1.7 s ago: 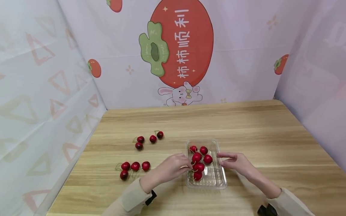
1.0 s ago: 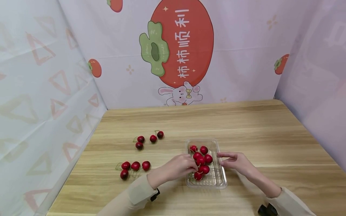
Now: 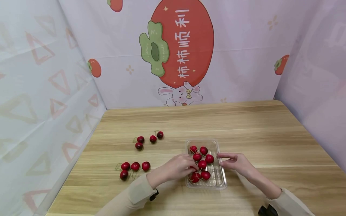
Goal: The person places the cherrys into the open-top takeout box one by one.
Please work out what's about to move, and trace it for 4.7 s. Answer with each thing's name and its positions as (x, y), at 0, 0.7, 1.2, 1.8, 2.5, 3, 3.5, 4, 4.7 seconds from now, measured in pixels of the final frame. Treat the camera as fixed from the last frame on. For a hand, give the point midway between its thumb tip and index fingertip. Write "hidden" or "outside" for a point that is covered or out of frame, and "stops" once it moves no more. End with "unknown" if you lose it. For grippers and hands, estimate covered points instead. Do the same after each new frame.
left hand: (196, 171) (184, 157) (170, 145) (159, 134) (154, 131) stops

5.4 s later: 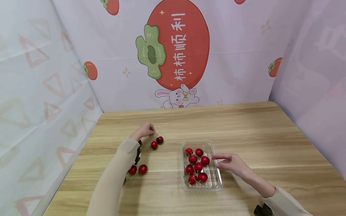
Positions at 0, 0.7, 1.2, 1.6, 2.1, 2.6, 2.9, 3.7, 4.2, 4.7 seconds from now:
pair of red cherries: (157, 143) (162, 142) (164, 141) (165, 138) (175, 140) (185, 149) (191, 152) (203, 163) (206, 168) (208, 172)
left hand: (154, 134) (159, 132) (159, 132) (158, 131) (165, 132) (175, 141) (181, 145) (194, 157) (199, 161) (202, 165)

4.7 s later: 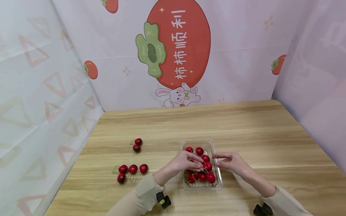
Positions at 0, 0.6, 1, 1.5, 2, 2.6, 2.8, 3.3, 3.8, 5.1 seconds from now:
left hand: (203, 165) (198, 162) (189, 156) (171, 151) (153, 145) (140, 139) (135, 139) (131, 140) (130, 140) (131, 143)

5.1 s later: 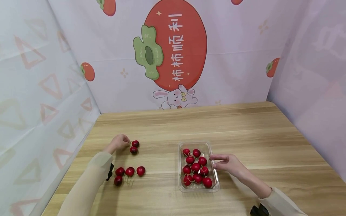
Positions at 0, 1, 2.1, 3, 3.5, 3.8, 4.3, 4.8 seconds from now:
pair of red cherries: (135, 147) (137, 148) (145, 146) (163, 146) (174, 149) (179, 152) (185, 156) (189, 160)
left hand: (128, 145) (129, 143) (135, 141) (153, 141) (163, 144) (169, 145) (176, 149) (180, 153)

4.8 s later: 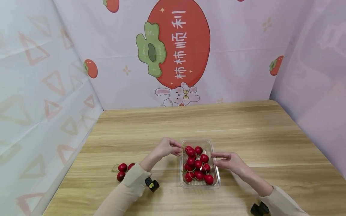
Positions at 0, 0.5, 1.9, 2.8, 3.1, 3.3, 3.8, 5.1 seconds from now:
left hand: (182, 150) (185, 154) (177, 154) (144, 155) (137, 156) (132, 156) (118, 161) (111, 166)

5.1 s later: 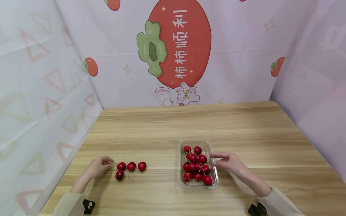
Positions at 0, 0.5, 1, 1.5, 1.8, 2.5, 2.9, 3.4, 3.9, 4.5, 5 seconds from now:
pair of red cherries: (121, 170) (120, 171) (119, 172) (119, 172) (120, 173) (121, 173) (123, 171) (129, 166) (142, 158) (160, 150) (175, 148)
left hand: (110, 165) (112, 167) (111, 168) (111, 168) (110, 168) (110, 168) (112, 165) (118, 160) (131, 153) (148, 146) (163, 142)

